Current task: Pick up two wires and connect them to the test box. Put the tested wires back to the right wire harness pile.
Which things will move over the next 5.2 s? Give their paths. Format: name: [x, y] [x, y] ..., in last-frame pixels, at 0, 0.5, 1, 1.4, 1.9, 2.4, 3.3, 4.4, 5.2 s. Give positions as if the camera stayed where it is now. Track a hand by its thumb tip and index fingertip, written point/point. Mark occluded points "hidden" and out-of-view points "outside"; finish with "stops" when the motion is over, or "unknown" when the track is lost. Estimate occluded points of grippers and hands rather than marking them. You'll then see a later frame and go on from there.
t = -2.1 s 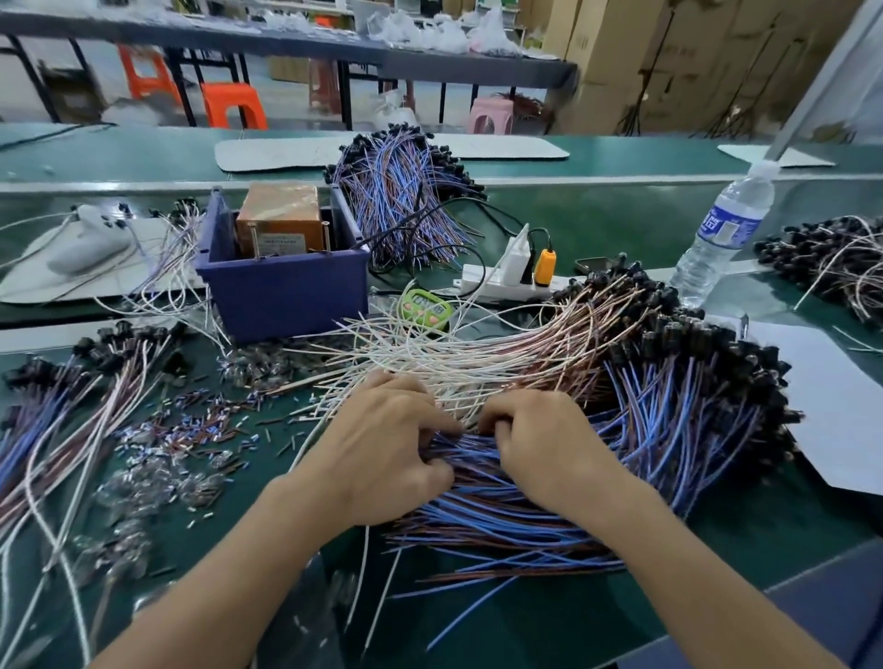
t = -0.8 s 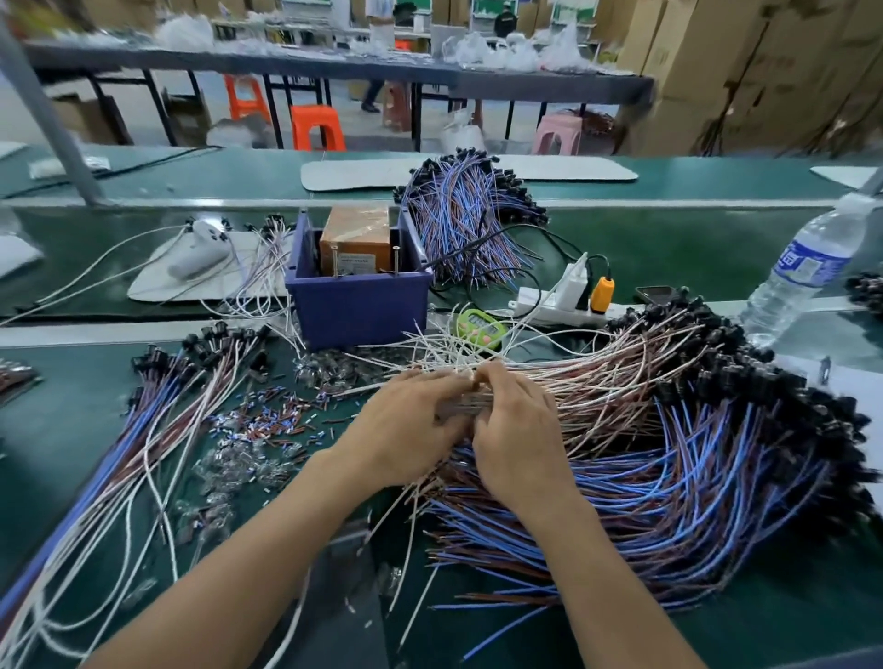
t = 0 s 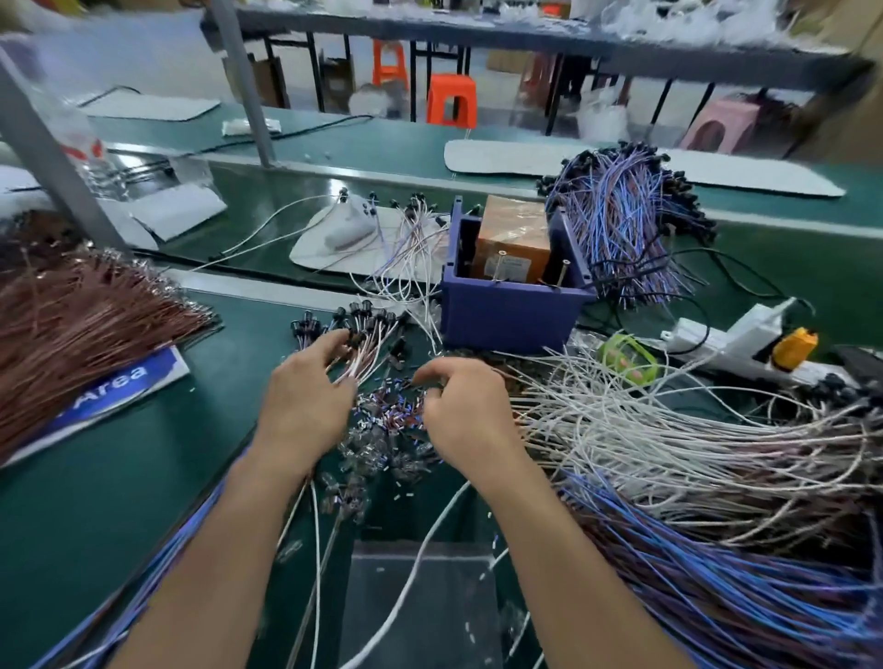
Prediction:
white and brown wire pair with black socket: hidden [339, 350] [430, 357] [502, 387] [517, 389] [608, 347] [522, 384] [508, 390] [518, 392]
left hand: [348, 379]/[348, 332] [334, 341]/[342, 346] [395, 379]/[408, 369] [473, 388]/[489, 378] [453, 396]/[471, 374] [374, 370]/[375, 352] [448, 328]/[459, 386] [515, 332]/[526, 319] [465, 328]/[480, 333]
right hand: [437, 394]/[412, 378] [419, 377]/[391, 373] [519, 299]/[494, 292] [539, 379]/[526, 370] [567, 398]/[570, 415] [652, 384]/[652, 396] [569, 384]/[580, 375] [533, 336]/[522, 325] [615, 282]/[613, 292]

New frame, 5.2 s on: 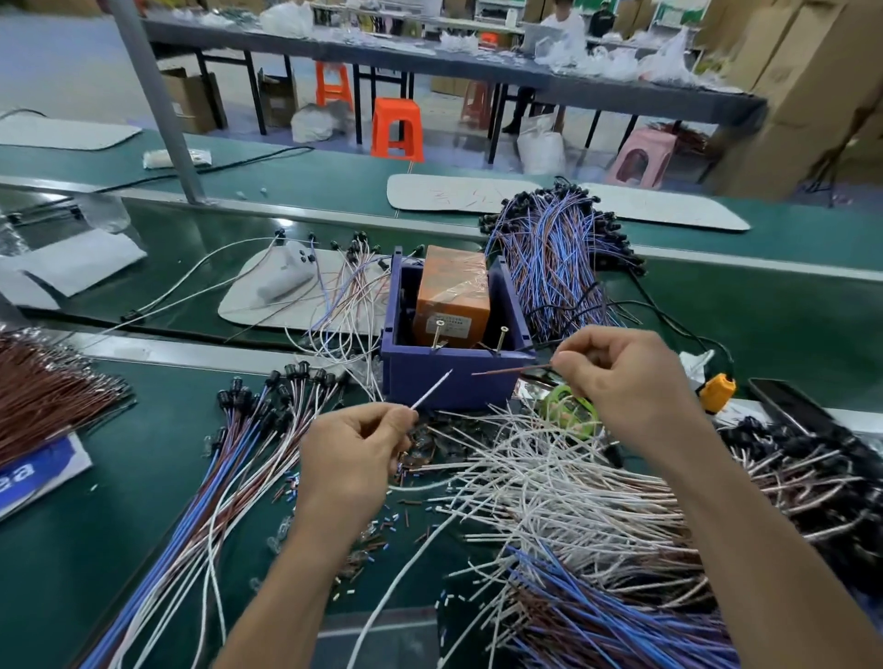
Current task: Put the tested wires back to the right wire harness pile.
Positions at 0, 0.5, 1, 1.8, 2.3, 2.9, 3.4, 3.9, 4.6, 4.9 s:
white and brown wire pair with black socket: [462, 476] [482, 418] [485, 418] [448, 492] [541, 454] [643, 493] hidden hidden hidden hidden
left hand: [407, 404]/[421, 414] [392, 365]/[400, 385] [387, 360]/[394, 390] [371, 382]/[386, 388] [419, 434]/[421, 433] [508, 479]/[507, 479] [417, 467]/[434, 460] [237, 451]/[230, 420] [221, 420]/[221, 433] [245, 423]/[244, 416]
right hand: [553, 355]/[551, 369] [574, 325]/[568, 341] [583, 328]/[577, 346] [522, 500]/[530, 490] [652, 446]/[647, 449] [769, 510]/[738, 488] [467, 494]/[445, 486] [347, 426]/[323, 417] [300, 411]/[280, 390] [269, 390]/[265, 401]

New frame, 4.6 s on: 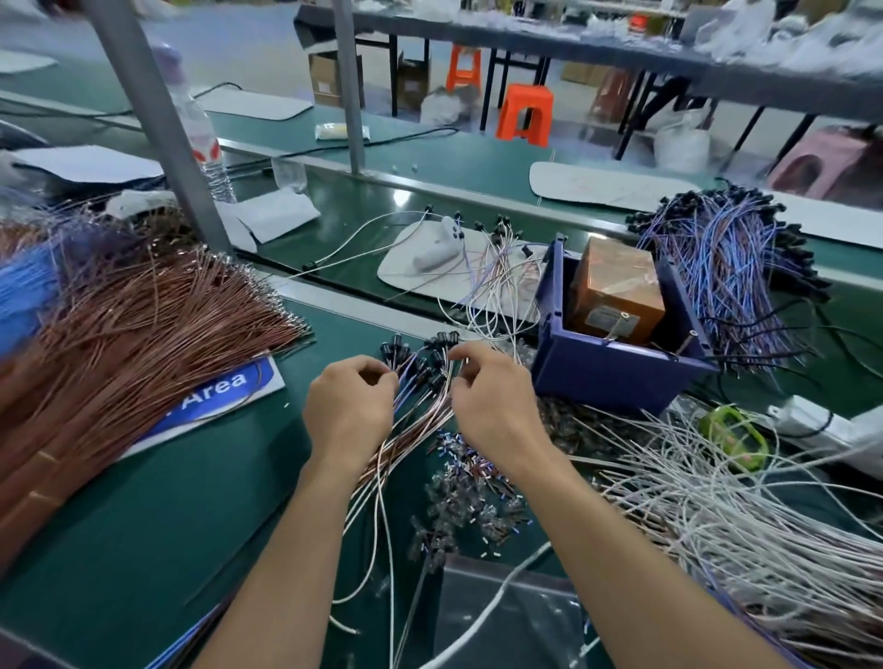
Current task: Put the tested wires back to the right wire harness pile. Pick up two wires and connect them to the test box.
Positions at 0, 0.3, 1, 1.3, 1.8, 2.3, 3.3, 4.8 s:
blue and brown wire pair with black socket: [397, 393] [417, 392] [501, 433] [532, 453] [624, 522] [707, 556] [663, 538] [629, 480]
left hand: [389, 370]/[392, 381] [419, 376]/[424, 369] [406, 433]/[415, 429] [492, 442]/[507, 438] [556, 450]/[553, 437] [518, 432]/[541, 416] [660, 473]/[680, 469] [571, 360]/[584, 369]
right hand: [461, 376]/[444, 353] [445, 351]/[439, 360] [634, 374]/[619, 369] [557, 427]/[549, 430] [580, 449]/[577, 474] [680, 470]/[690, 497] [659, 469]/[655, 475] [698, 416]/[681, 426]

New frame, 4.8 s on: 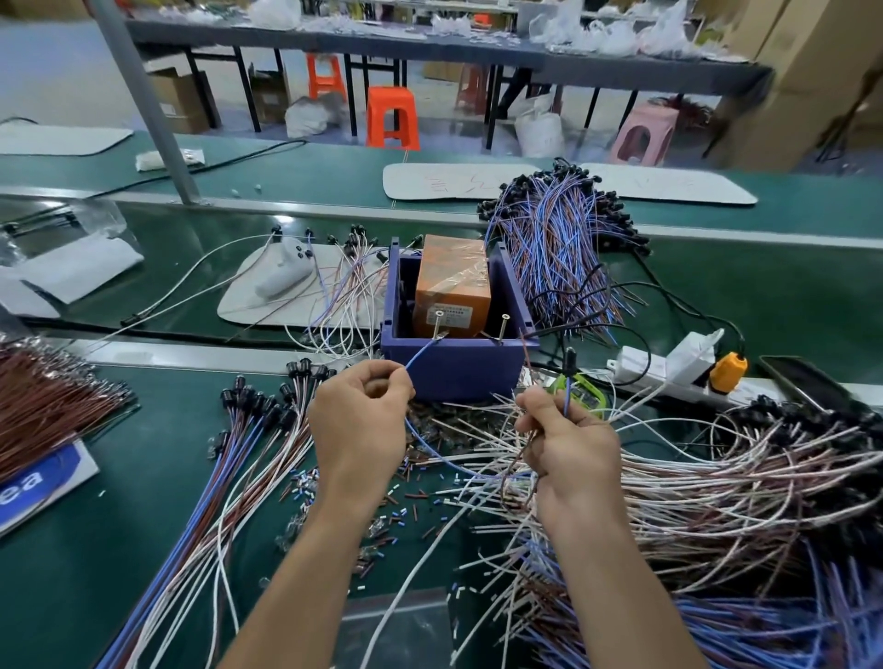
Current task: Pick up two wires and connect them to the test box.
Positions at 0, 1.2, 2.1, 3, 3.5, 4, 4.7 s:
blue and brown wire pair with black socket: [476, 472] [485, 529] [783, 659] outside hidden hidden hidden
left hand: [403, 367]/[412, 375] [456, 398]/[466, 396] [561, 549]/[566, 537] [707, 660]/[698, 629] [452, 480]/[473, 487] [477, 502]/[477, 487] [645, 592]/[654, 570]
right hand: [529, 392]/[518, 405] [496, 428]/[496, 442] outside outside [465, 465]/[465, 488] [509, 510]/[489, 511] [670, 533]/[658, 531]

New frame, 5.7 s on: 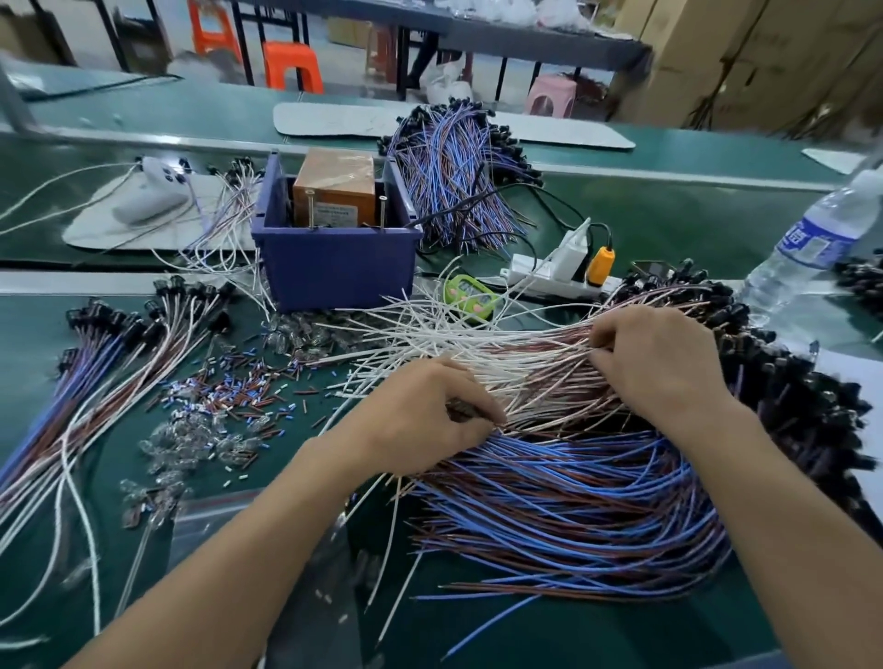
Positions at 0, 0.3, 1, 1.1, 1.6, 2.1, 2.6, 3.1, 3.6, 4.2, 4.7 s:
blue and brown wire pair with black socket: hidden hidden hidden hidden [87, 357] [116, 354] [107, 359] [198, 317] [270, 367] [279, 355] [339, 430]
left hand: [491, 423]/[506, 416] [476, 393]/[492, 390] [79, 353]/[76, 350] [94, 357]/[93, 350] [67, 336]/[71, 324] [118, 334]/[115, 323] [87, 341]/[86, 333] [181, 343]/[180, 316] [240, 367]/[242, 345] [240, 349]/[234, 333] [203, 331]/[203, 327]
right hand: [592, 348]/[595, 352] [570, 360]/[557, 352] [171, 383]/[157, 397] [169, 380]/[152, 395] [97, 345]/[70, 348] [115, 328]/[112, 334] [139, 324]/[135, 327] [285, 248]/[273, 244] [322, 373]/[315, 323] [293, 363]/[300, 391] [320, 366]/[310, 389]

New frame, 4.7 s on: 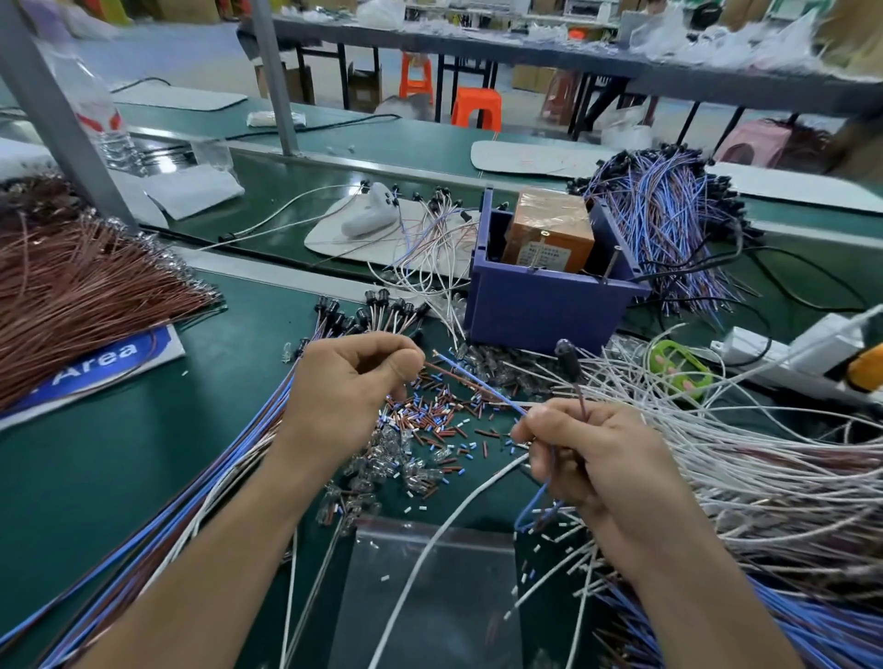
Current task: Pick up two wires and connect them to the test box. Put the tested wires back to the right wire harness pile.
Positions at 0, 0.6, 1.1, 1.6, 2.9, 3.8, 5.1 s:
blue and brown wire pair with black socket: [538, 497] [545, 516] [549, 490] [578, 430] [572, 410] [570, 417] [622, 495]
left hand: [418, 353]/[424, 351] [442, 371]/[442, 360] [510, 369]/[523, 351] [567, 307]/[579, 323] [523, 303]/[555, 313] [519, 313]/[543, 309] [579, 347]/[596, 361]
right hand: [524, 418]/[517, 443] [517, 429]/[516, 456] [560, 397]/[540, 416] [588, 349]/[575, 360] [638, 358]/[632, 368] [629, 351]/[618, 365] [738, 391]/[691, 395]

